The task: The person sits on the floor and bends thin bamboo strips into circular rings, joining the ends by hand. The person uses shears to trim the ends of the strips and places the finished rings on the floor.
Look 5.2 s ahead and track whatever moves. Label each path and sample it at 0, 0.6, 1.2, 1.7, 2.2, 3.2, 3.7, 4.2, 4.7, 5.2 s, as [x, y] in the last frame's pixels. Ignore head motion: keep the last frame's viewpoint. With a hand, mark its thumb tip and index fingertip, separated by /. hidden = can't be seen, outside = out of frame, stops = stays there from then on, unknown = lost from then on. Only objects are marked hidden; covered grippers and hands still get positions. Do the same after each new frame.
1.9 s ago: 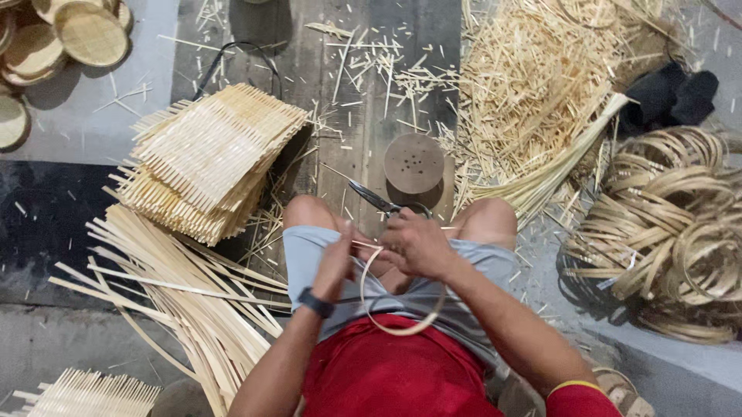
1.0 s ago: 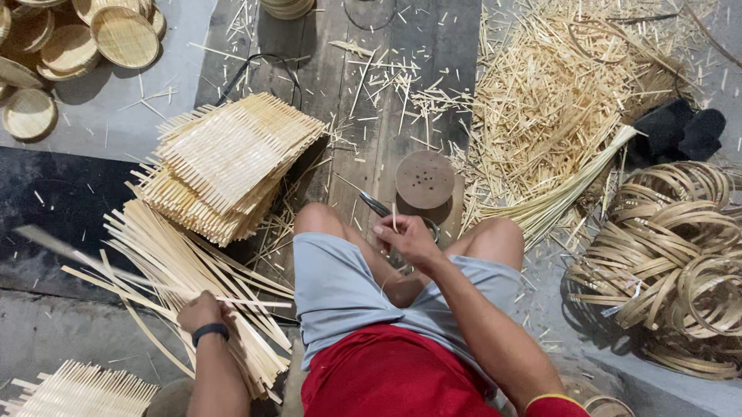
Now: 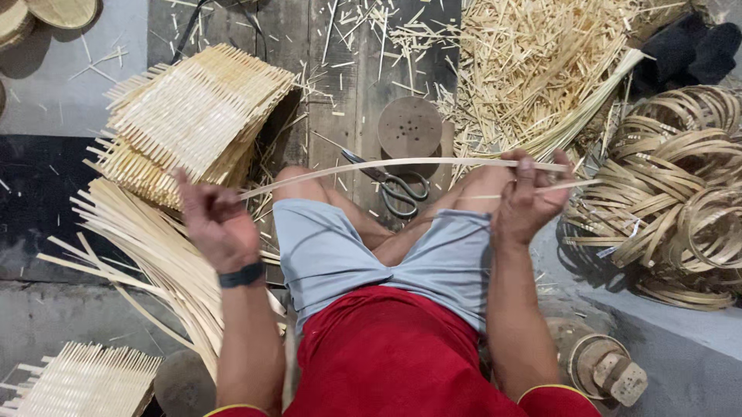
flat bamboo strip for a ring: [400, 162] [403, 265] [394, 264] [389, 268] [396, 181] [421, 211] [391, 191] [437, 224] [392, 187] [438, 224]
thin bamboo binding strip: [539, 189] [510, 207] [411, 266] [415, 273] hidden hidden hidden [414, 237] [301, 188] [465, 257]
left hand: [181, 193]/[177, 169] [361, 200]/[368, 202] [398, 229]/[397, 241] [401, 246]/[395, 255] [378, 207]/[387, 214] [397, 229]/[402, 239] [394, 220]/[397, 213] [414, 253]/[419, 264] [383, 220]/[388, 217] [416, 253]/[424, 259]
right hand: [526, 160]/[552, 152] [467, 200]/[471, 190] [429, 254]/[400, 242] [427, 259]/[412, 247] [448, 221]/[435, 221] [406, 208]/[406, 204] [401, 207]/[406, 198] [395, 191]/[392, 198] [397, 220]/[394, 206] [394, 209]/[394, 223]

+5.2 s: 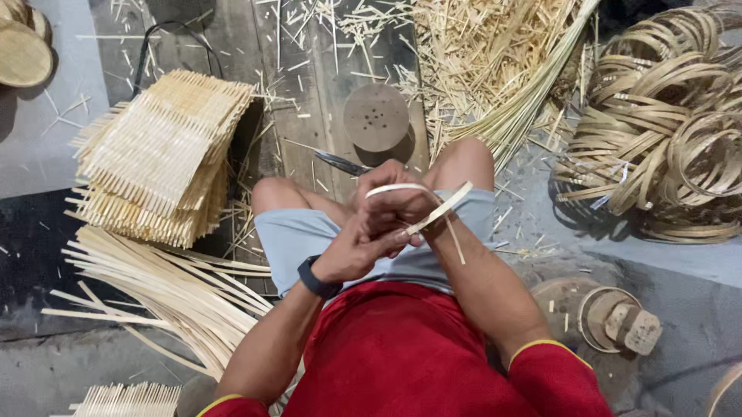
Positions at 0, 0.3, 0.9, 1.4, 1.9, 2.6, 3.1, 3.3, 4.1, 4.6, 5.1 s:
flat bamboo strip for a ring: [420, 206] [358, 165] [422, 193] [364, 150] [435, 192] [362, 219] [382, 229] [397, 231] [433, 197] [407, 195] [386, 194]
thin bamboo binding strip: [452, 234] [339, 180] [405, 220] [386, 202] [449, 221] [378, 183] [326, 156] [325, 159] [453, 313] [431, 215] [420, 251]
left hand: [403, 239]/[413, 244] [367, 210]/[372, 193] [398, 232]/[412, 238] [378, 198]/[383, 183] [396, 197]/[395, 185] [377, 195]/[381, 192] [384, 188]/[379, 198] [386, 185]/[382, 195] [407, 199]/[403, 186] [396, 197]/[384, 178] [399, 203]/[404, 185]
right hand: [372, 200]/[376, 214] [379, 210]/[379, 197] [377, 183]/[377, 187] [389, 213]/[386, 206] [398, 179]/[383, 185] [397, 194]/[397, 190] [397, 202]/[400, 193] [403, 198]/[405, 184] [408, 281]/[416, 283] [432, 210]/[436, 183] [421, 194]/[423, 189]

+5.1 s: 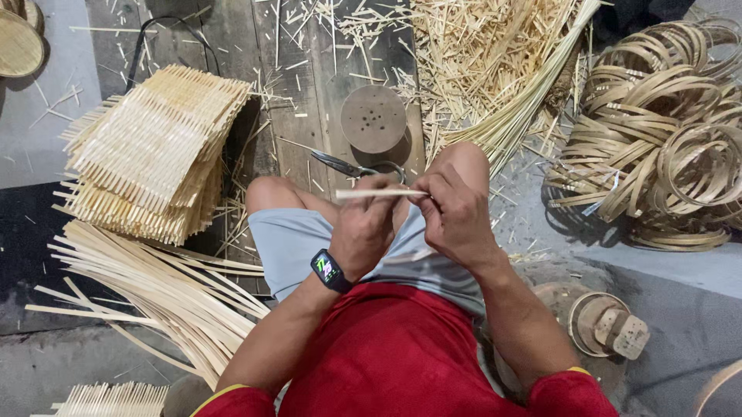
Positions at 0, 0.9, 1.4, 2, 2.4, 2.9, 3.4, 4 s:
flat bamboo strip for a ring: [383, 195] [349, 211] [354, 221] [347, 226] [354, 236] [370, 251] [383, 261] [393, 250]
thin bamboo binding strip: [415, 253] [406, 204] [434, 208] [425, 209] [418, 210] [465, 191] [475, 220] [478, 229]
left hand: [395, 204]/[400, 186] [393, 203]/[401, 205] [393, 205]/[397, 207] [384, 202]/[393, 211] [388, 197]/[405, 213] [405, 209]/[409, 216] [414, 216]/[424, 227] [417, 207]/[420, 213]
right hand: [417, 195]/[419, 191] [412, 198]/[410, 198] [409, 207]/[408, 203] [411, 214]/[412, 208] [406, 223]/[406, 217] [421, 231]/[424, 220] [429, 234]/[434, 226] [439, 218]/[443, 211]

